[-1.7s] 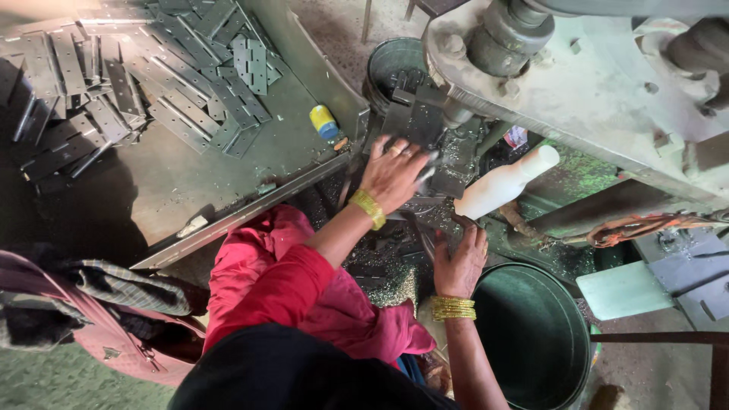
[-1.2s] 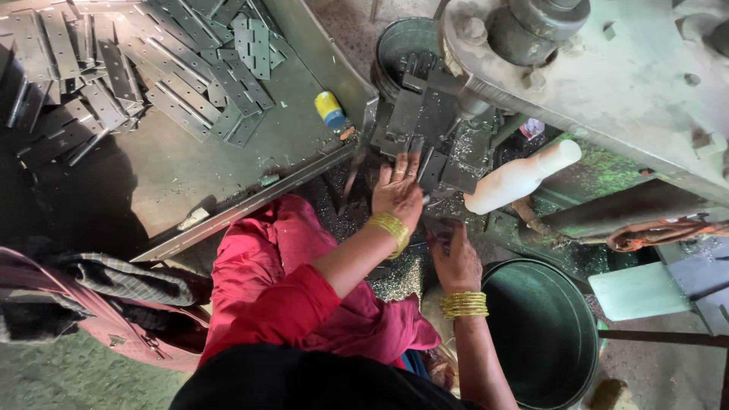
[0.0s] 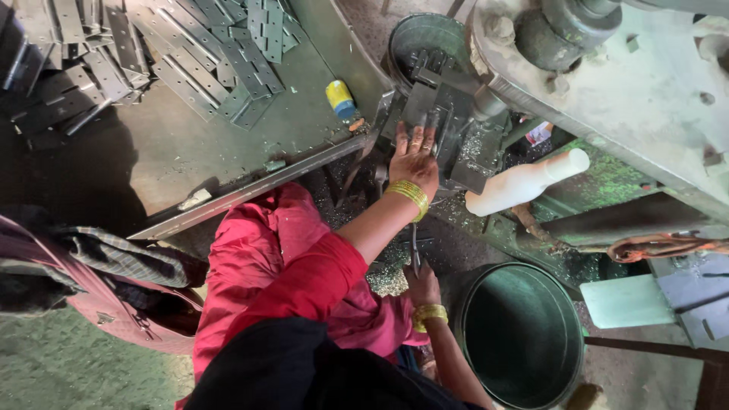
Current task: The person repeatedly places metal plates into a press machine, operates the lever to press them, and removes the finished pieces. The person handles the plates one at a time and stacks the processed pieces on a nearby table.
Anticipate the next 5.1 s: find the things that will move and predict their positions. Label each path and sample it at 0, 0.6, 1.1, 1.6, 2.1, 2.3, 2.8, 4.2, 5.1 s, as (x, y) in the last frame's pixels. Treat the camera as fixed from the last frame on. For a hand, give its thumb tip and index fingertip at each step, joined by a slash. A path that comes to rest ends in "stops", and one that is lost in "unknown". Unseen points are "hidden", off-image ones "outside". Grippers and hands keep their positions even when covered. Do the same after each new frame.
bent metal lever handle: (415, 251) (416, 237) (432, 257) (471, 217) (471, 217) (462, 211) (446, 228) (413, 250) (421, 250)
white plastic bottle: (524, 183) (524, 183) (524, 183) (527, 176) (529, 158) stops
steel hinge plate: (440, 131) (438, 112) (448, 109) (448, 109) (448, 109) (448, 109) (448, 109) hidden hidden
steel hinge plate: (245, 106) (245, 106) (245, 106) (237, 94) (237, 134) (285, 129) (433, 156) (441, 125) (445, 99)
left hand: (417, 161)/(420, 139) (421, 129)/(420, 110) (332, 142)/(324, 120) (252, 135)/(214, 98) (218, 149)/(212, 140) (272, 137)/(272, 129) (418, 182)/(416, 174) (421, 158)/(420, 146) (428, 131)/(426, 115)
right hand: (408, 264)/(418, 268) (408, 261)/(421, 267) (452, 246)/(440, 243) (491, 199)/(486, 201) (516, 196)/(515, 188) (476, 207)/(470, 194) (450, 243)/(446, 225) (409, 263)/(421, 270) (414, 265)/(429, 261)

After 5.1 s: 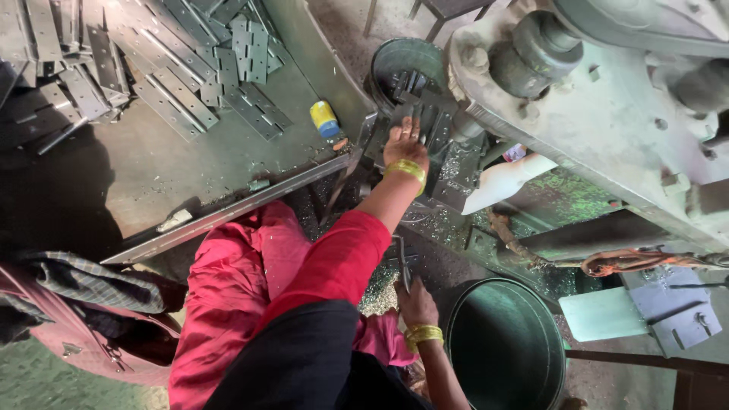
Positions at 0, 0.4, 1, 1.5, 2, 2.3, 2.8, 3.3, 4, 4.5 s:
bent metal lever handle: (404, 266) (426, 260) (416, 251) (404, 264) (396, 265) (400, 265) (404, 271) (407, 261) (426, 253) (422, 252)
steel hinge plate: (427, 123) (422, 198) (418, 173) (428, 162) (423, 150) (425, 141) (429, 128) (422, 114) (428, 134) (428, 134)
steel hinge plate: (259, 110) (259, 110) (259, 110) (259, 110) (259, 110) (259, 110) (259, 110) (259, 110) (259, 134) (395, 141)
left hand: (412, 152)/(409, 137) (412, 203)/(422, 196) (406, 190)/(402, 190) (408, 192)/(406, 187) (412, 171)/(413, 153) (413, 163)/(411, 147) (423, 136)/(419, 114) (413, 146)/(413, 124) (264, 138)/(245, 139) (374, 158)/(380, 137)
right hand: (398, 282)/(413, 277) (439, 241)/(460, 229) (407, 265)/(424, 253) (396, 276)/(405, 283) (395, 276)/(405, 280) (396, 278)/(406, 279) (400, 274)/(410, 279) (400, 277)/(407, 283) (442, 237)/(452, 224) (437, 242)/(446, 235)

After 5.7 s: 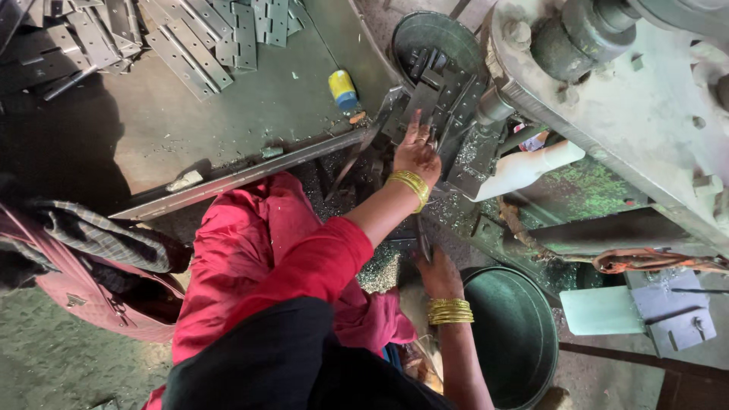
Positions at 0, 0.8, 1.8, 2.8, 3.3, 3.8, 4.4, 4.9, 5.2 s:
bent metal lever handle: (424, 241) (420, 249) (447, 253) (409, 254) (422, 254) (415, 257) (424, 249) (424, 249) (432, 243)
steel hinge plate: (437, 134) (452, 123) (443, 178) (443, 153) (449, 136) (450, 120) (448, 114) stops
steel hinge plate: (190, 60) (190, 60) (190, 60) (190, 60) (190, 60) (190, 60) (170, 74) (403, 137) (436, 164)
left hand: (426, 163)/(429, 145) (427, 138)/(429, 119) (454, 160)/(450, 148) (423, 173)/(428, 159) (428, 165)/(430, 150) (436, 141)/(435, 124) (213, 101)/(174, 82) (375, 157)/(377, 135) (419, 184)/(419, 174)
right hand: (410, 263)/(423, 264) (406, 267)/(419, 272) (456, 235)/(475, 222) (405, 265)/(415, 268) (408, 273)/(417, 274) (408, 270)/(419, 273) (459, 244)/(475, 237) (439, 243)/(452, 234) (419, 250)/(439, 237)

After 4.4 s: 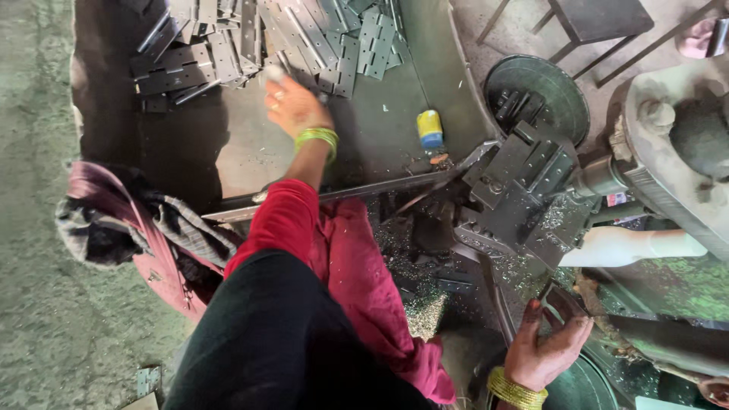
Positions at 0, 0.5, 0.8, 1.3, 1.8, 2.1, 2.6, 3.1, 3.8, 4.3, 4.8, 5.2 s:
bent metal lever handle: (505, 319) (505, 319) (507, 300) (465, 299) (478, 298) (466, 300) (475, 294) (503, 305) (501, 293) (483, 288) (461, 292) (460, 293)
steel hinge plate: (292, 75) (502, 182) (528, 211) (535, 202) (541, 188) (551, 180) (555, 161) (526, 220) (544, 222) (535, 207) (537, 204) (543, 190)
left hand: (315, 97)/(286, 74) (461, 185)/(469, 164) (501, 224)/(503, 212) (504, 224)/(506, 208) (508, 216)/(515, 199) (514, 203)/(524, 185) (518, 191)/(530, 169) (584, 233)/(582, 226) (512, 236)/(533, 222) (495, 223)/(502, 214) (502, 217)/(505, 212) (507, 208)/(507, 199)
right hand: (534, 304)/(556, 302) (509, 296)/(528, 289) (482, 293)/(508, 285) (452, 304)/(461, 309) (454, 308)/(466, 316) (451, 304)/(460, 312) (459, 303)/(477, 300) (498, 295)/(517, 286) (497, 292)/(509, 287) (466, 295)/(479, 295) (454, 300)/(462, 306) (457, 300)/(465, 308)

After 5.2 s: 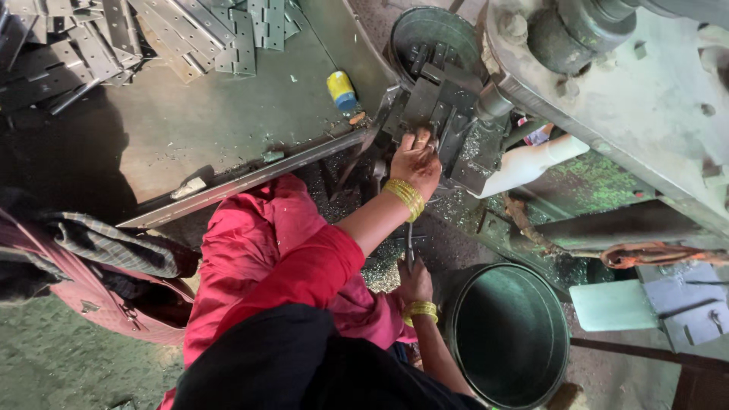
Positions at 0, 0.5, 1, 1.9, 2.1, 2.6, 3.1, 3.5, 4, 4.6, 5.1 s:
bent metal lever handle: (409, 251) (416, 252) (418, 255) (432, 250) (432, 250) (432, 250) (430, 237) (416, 242) (409, 246) (422, 247) (435, 245)
steel hinge plate: (444, 134) (454, 122) (453, 107) (453, 107) (453, 107) (453, 107) (453, 107) (453, 107) hidden hidden hidden
steel hinge plate: (182, 52) (182, 52) (182, 52) (214, 68) (181, 89) (270, 117) (445, 156) (445, 132) (447, 123) (449, 114) (448, 137)
steel hinge plate: (235, 44) (235, 44) (235, 44) (229, 82) (228, 87) (261, 93) (252, 90) stops
left hand: (424, 161)/(423, 154) (439, 152)/(435, 141) (430, 142)/(425, 120) (250, 106)/(244, 98) (220, 92)/(185, 76) (286, 113)/(291, 107) (424, 164)/(427, 142) (427, 160)/(424, 146) (427, 152)/(424, 139) (433, 139)/(432, 123) (431, 172)/(435, 145)
right hand: (409, 259)/(419, 265) (407, 260)/(417, 265) (410, 268)/(419, 261) (444, 243)/(456, 235) (445, 247)/(456, 238) (440, 246)/(451, 238) (428, 246)/(448, 239) (408, 254)/(420, 256) (407, 257)/(417, 262) (408, 265)/(419, 273) (438, 253)/(465, 240)

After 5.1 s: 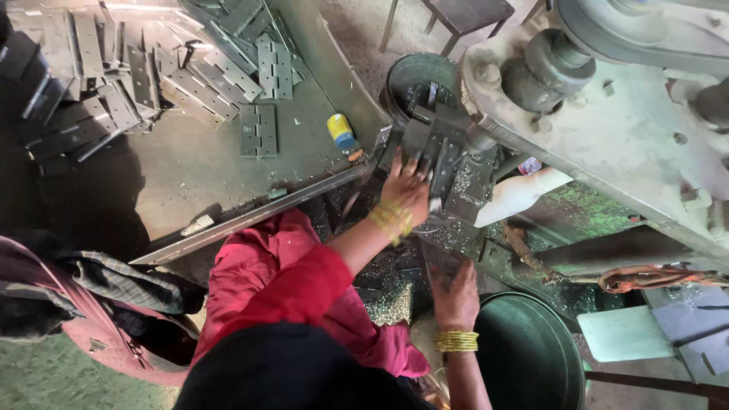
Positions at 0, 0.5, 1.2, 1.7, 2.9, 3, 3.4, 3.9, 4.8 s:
bent metal lever handle: (434, 264) (435, 262) (410, 273) (419, 267) (420, 266) (415, 275) (419, 270) (430, 265) (425, 263)
steel hinge plate: (434, 159) (420, 197) (429, 170) (434, 159) (438, 135) (442, 134) (434, 134) stops
steel hinge plate: (259, 130) (259, 130) (259, 130) (259, 130) (259, 130) (259, 130) (259, 130) (268, 127) (430, 174)
left hand: (427, 194)/(430, 169) (452, 188)/(450, 178) (418, 191)/(420, 176) (419, 182)/(424, 158) (427, 161)/(430, 140) (430, 153)/(433, 129) (384, 160)/(383, 146) (255, 141)/(241, 127) (420, 196)/(421, 189)
right hand: (437, 272)/(464, 260) (428, 262)/(445, 252) (403, 284)/(415, 289) (404, 279)/(415, 285) (412, 281)/(425, 286) (408, 279)/(420, 286) (414, 280)/(429, 282) (447, 254)/(456, 249) (411, 274)/(422, 273)

